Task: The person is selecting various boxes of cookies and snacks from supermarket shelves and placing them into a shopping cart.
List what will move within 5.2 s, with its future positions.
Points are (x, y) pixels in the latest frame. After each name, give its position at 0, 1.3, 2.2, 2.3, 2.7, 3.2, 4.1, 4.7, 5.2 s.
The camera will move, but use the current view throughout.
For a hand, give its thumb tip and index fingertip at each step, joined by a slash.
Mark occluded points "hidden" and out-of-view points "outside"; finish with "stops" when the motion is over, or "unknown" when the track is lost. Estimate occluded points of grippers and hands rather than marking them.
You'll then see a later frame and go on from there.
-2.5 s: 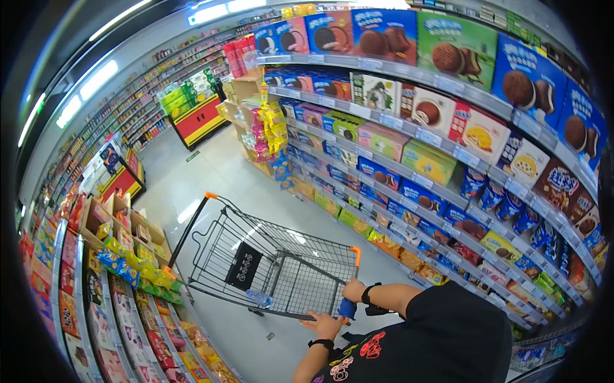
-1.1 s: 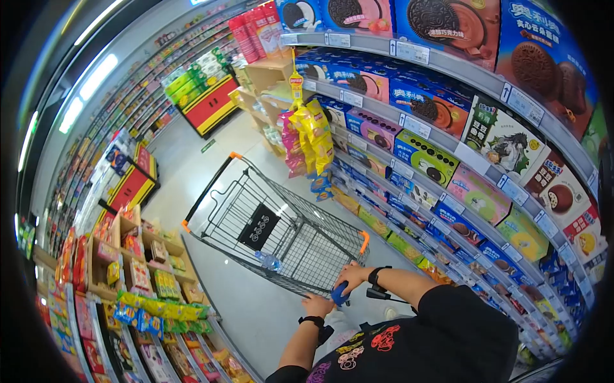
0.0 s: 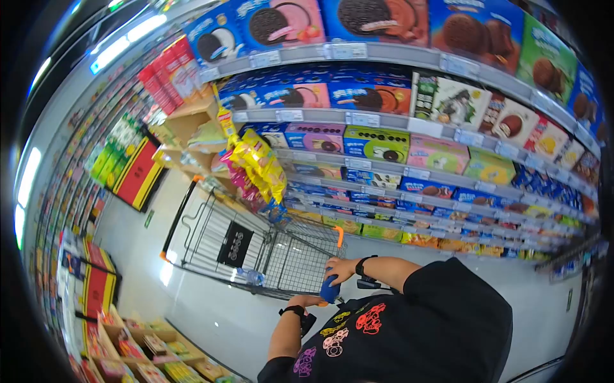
metal shopping cart: (261, 249) (259, 258) (255, 262) (253, 268) (255, 276) (252, 281) (244, 278) stops
left hand: (326, 300)/(318, 302) (327, 302)/(321, 308) (333, 300)/(323, 307) (333, 301)/(325, 307) (329, 309)/(321, 314) (319, 315)/(311, 322) (362, 109)/(356, 110) (374, 107)/(368, 110) (366, 99)/(375, 106)
right hand: (332, 286)/(326, 279) (338, 288)/(328, 283) (344, 282)/(335, 277) (344, 282)/(335, 277) (346, 285)/(340, 281) (337, 297)/(331, 291) (377, 101)/(380, 81) (377, 99)/(379, 75) (375, 97)/(377, 70)

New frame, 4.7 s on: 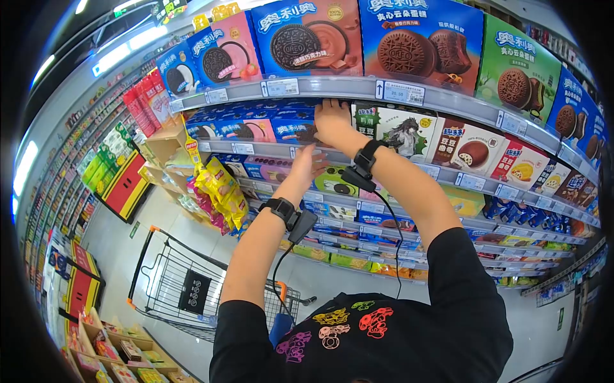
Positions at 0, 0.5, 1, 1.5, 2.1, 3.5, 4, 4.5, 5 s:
blue and brown Oreo box: (309, 129) (307, 128) (300, 124) (295, 136) (268, 156) (243, 326) (250, 328) (260, 338) (244, 331)
left hand: (313, 143)/(312, 145) (305, 135)/(319, 141) (297, 129)/(320, 135) (304, 133)/(322, 137) (291, 163)/(301, 153) (239, 330)/(249, 325) (250, 330)/(260, 328) (265, 331)/(273, 334) (258, 325)/(258, 322)
right hand: (319, 134)/(322, 108) (315, 133)/(320, 103) (314, 131)/(315, 109) (316, 141)/(312, 126) (301, 171)/(295, 151) (246, 332)/(250, 322) (254, 335)/(257, 327) (273, 349)/(272, 347) (257, 326)/(261, 324)

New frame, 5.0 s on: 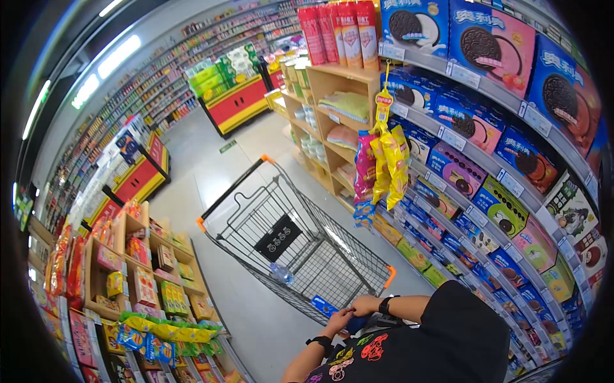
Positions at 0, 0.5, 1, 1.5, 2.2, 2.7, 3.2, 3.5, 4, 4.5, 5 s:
blue and brown Oreo box: (326, 308) (316, 287) stops
blue and pink Oreo box: (467, 124) (467, 124) (467, 124) (472, 127) (477, 126) (468, 152) (323, 250) (300, 271) (303, 243) (303, 251) (307, 251)
left hand: (352, 313)/(350, 308) (353, 300)/(344, 293) (426, 198)/(416, 184) (450, 100)/(435, 90) (442, 105)/(433, 103) (417, 144)/(409, 131) (278, 253)/(271, 247) (264, 267)/(254, 264) (290, 235)/(271, 231) (309, 245)/(295, 252) (311, 254)/(324, 257)
right hand: (353, 315)/(355, 313) (354, 294)/(350, 283) (497, 141)/(502, 129) (496, 139)/(504, 122) (505, 143)/(507, 128) (496, 179)/(510, 168) (366, 249)/(364, 223) (340, 275)/(331, 253) (328, 256)/(320, 231) (311, 252)/(313, 242) (319, 259)/(318, 246)

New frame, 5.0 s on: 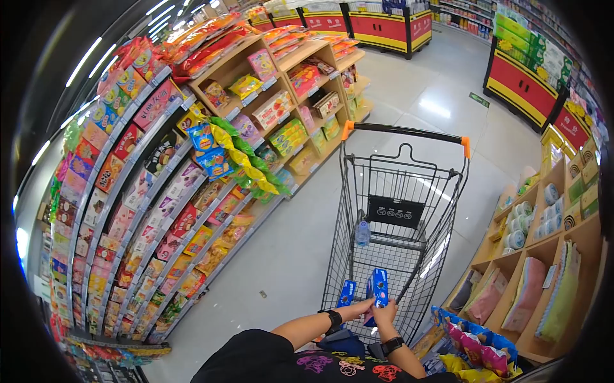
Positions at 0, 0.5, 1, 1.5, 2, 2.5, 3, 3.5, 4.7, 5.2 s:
blue and pink Oreo box: (379, 289) (369, 299) (358, 299) (355, 313) stops
left hand: (375, 297)/(376, 310) (368, 306)/(370, 316) (360, 312)/(360, 317) (374, 319)/(378, 314) outside unknown
right hand: (371, 306)/(388, 300) (357, 319)/(376, 307) (345, 324)/(357, 315) (378, 356)/(392, 348) unknown

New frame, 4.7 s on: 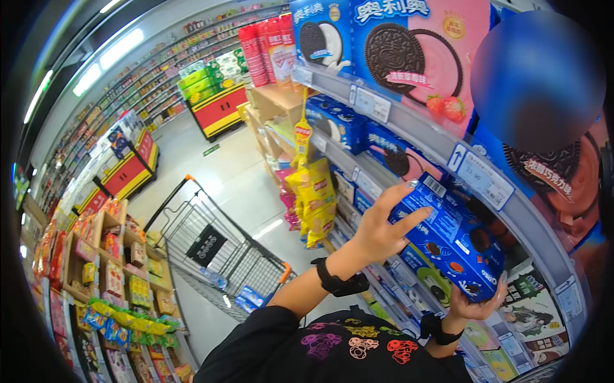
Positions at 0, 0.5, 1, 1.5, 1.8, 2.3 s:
blue and brown Oreo box: (447, 239) (343, 237) (179, 244) (226, 265) (257, 275) (260, 289)
left hand: (406, 224)/(428, 210) (296, 234)/(297, 216) (159, 257)/(152, 242) (212, 267)/(211, 250) (249, 276)/(244, 262) (257, 284)/(253, 277)
right hand: (458, 277)/(502, 290) (365, 272)/(392, 270) (202, 252)/(194, 231) (238, 277)/(240, 264) (265, 280)/(267, 274) (267, 290)/(269, 288)

